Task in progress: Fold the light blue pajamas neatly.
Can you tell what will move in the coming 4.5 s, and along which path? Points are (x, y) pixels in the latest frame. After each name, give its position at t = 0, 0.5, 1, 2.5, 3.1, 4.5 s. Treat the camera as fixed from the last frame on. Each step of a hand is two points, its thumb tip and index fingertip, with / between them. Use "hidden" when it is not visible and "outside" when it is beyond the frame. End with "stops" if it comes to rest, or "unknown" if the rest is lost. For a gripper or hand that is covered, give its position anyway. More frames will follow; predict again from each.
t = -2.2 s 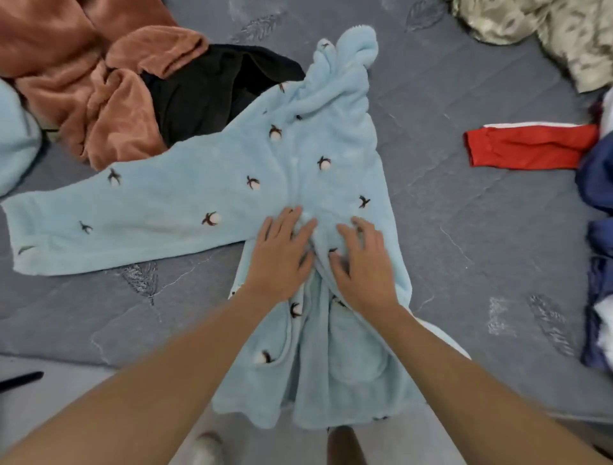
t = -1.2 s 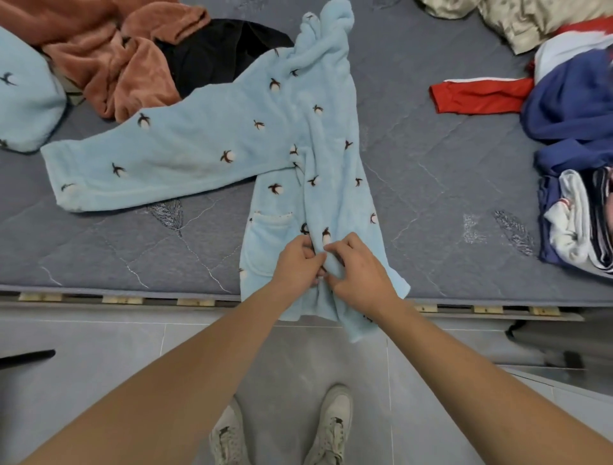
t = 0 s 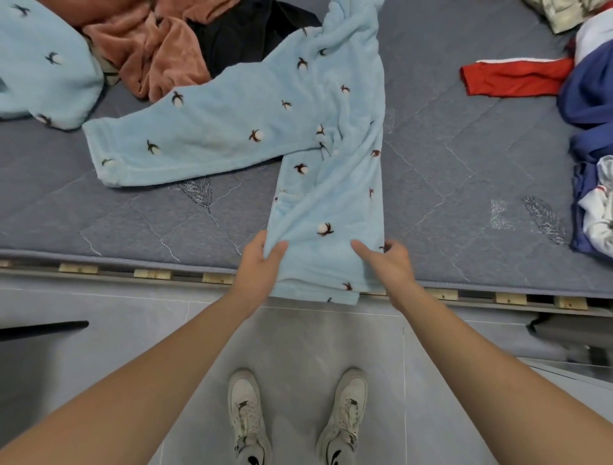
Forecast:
light blue fleece pajama top: (324, 142) (324, 144) (327, 138) (316, 133) (322, 147) (299, 108)
left hand: (283, 240)/(286, 236) (295, 227)/(280, 239) (297, 194)/(293, 210) (283, 136)/(286, 135) (293, 179)/(288, 186) (163, 120)/(136, 102)
right hand: (353, 242)/(370, 246) (356, 230)/(363, 232) (362, 215)/(368, 214) (360, 169)/(360, 176) (360, 205)/(365, 202) (195, 118)/(193, 75)

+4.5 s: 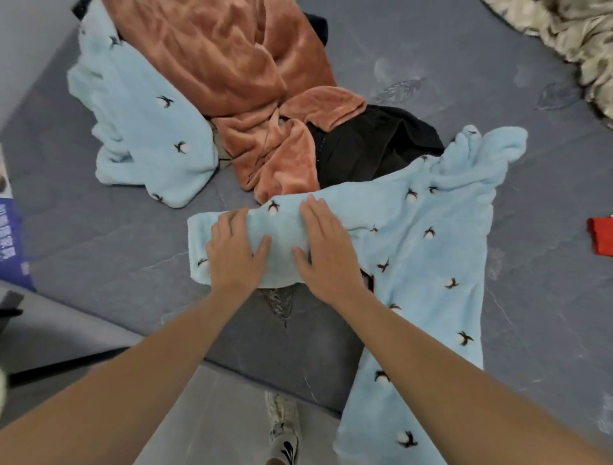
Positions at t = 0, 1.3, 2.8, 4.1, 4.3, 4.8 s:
light blue fleece pajama top: (412, 264) (389, 249) (426, 260) (439, 272) (448, 267) (443, 270)
left hand: (267, 235)/(245, 211) (200, 205)/(195, 203) (332, 210)/(311, 212) (449, 260)/(435, 214) (446, 262)/(426, 222) (406, 270)/(436, 241)
right hand: (300, 246)/(310, 204) (280, 222)/(285, 191) (366, 218)/(373, 199) (446, 235)/(461, 204) (454, 207)/(454, 198) (442, 202)/(461, 201)

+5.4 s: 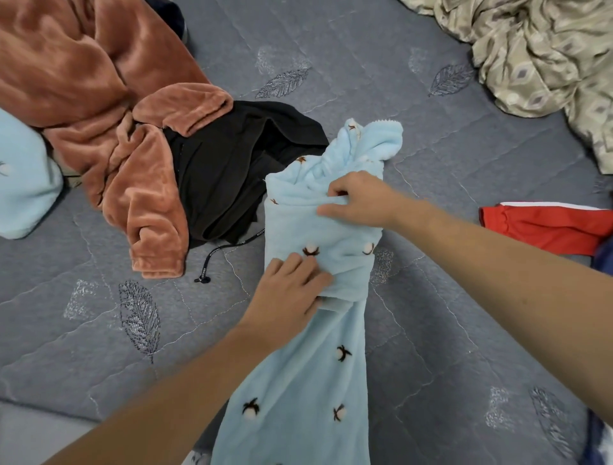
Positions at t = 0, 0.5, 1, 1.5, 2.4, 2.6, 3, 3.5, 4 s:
light blue fleece pajama top: (324, 290) (315, 295) (312, 303) (311, 327) (301, 394) (299, 398) (300, 391) (319, 306) (312, 297)
left hand: (314, 295)/(321, 282) (318, 256)/(316, 226) (316, 282)/(295, 216) (276, 414)/(256, 388) outside/(228, 460) outside (218, 453)/(228, 453) (288, 351)/(272, 304) (294, 356)/(282, 310)
right hand: (316, 209)/(345, 211) (330, 233)/(331, 223) (323, 276)/(333, 233) (332, 413)/(357, 377) outside/(370, 447) outside outside (336, 365)/(349, 318) (317, 353)/(324, 315)

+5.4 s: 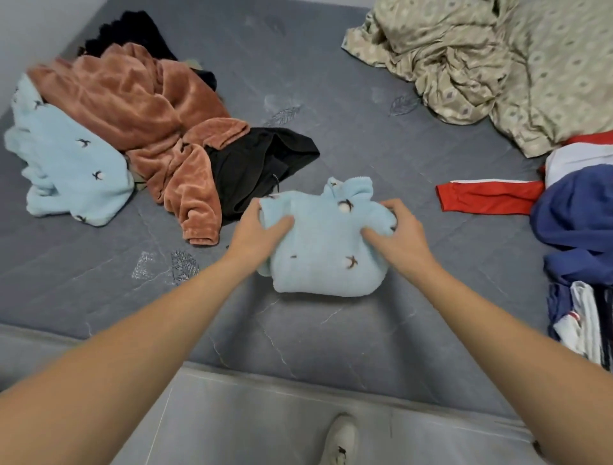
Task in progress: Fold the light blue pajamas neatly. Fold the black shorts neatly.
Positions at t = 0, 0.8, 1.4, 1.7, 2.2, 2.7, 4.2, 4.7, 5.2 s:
light blue fleece pajama top: (326, 242) (321, 243) (322, 256) (321, 256) (322, 244) (321, 242) (470, 309) (473, 305) (507, 307)
left hand: (291, 220)/(278, 209) (318, 210)/(316, 192) (314, 227)/(312, 202) (316, 227)/(314, 201) (302, 212)/(269, 206) (307, 212)/(302, 213) (524, 294)/(519, 271) (518, 290)/(512, 265) (445, 266)/(432, 236)
right hand: (361, 231)/(373, 214) (325, 216)/(324, 199) (319, 226)/(331, 200) (319, 224)/(331, 200) (338, 216)/(369, 201) (343, 213)/(347, 214) (530, 296)/(535, 272) (531, 293)/(536, 269) (485, 266)/(480, 240)

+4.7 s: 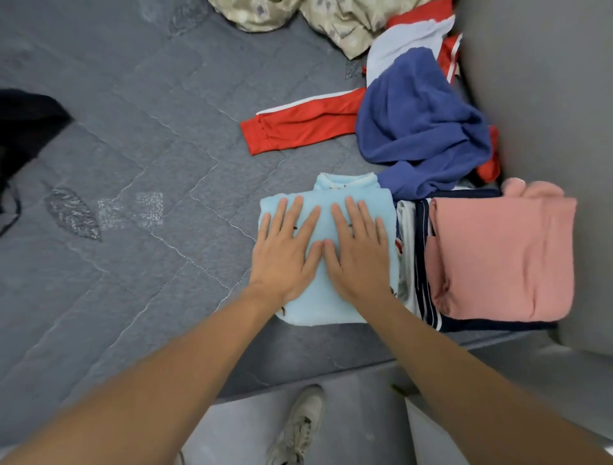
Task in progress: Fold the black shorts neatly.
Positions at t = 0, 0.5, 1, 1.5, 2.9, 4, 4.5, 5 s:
light blue fleece pajama top: (328, 251) (344, 246) stops
black shorts with yellow lettering: (24, 129) (24, 129) (24, 129) (24, 129) (43, 185) (142, 238) (159, 233) (151, 213)
left hand: (316, 240)/(313, 209) (146, 261)/(143, 215) outside outside (70, 243)/(60, 196) (138, 130)/(125, 116) (140, 130)/(130, 130) (130, 90)/(131, 89)
right hand: (332, 239)/(339, 206) (208, 242)/(222, 199) outside outside (77, 195)/(61, 185) (144, 205)/(154, 186) (180, 189)/(201, 189) (167, 183)/(169, 168)

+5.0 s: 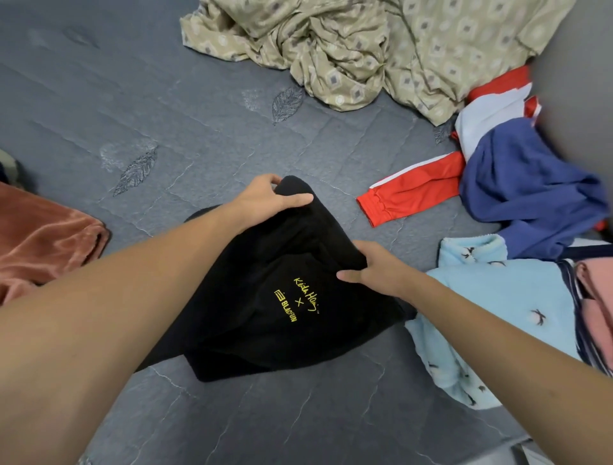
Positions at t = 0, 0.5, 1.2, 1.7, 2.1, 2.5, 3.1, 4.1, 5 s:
black shorts with yellow lettering: (273, 288) (270, 286) (244, 133) hidden hidden hidden hidden hidden hidden
left hand: (309, 195)/(291, 188) (270, 176)/(270, 175) unknown
right hand: (339, 273)/(333, 257) (354, 329)/(362, 295) outside unknown

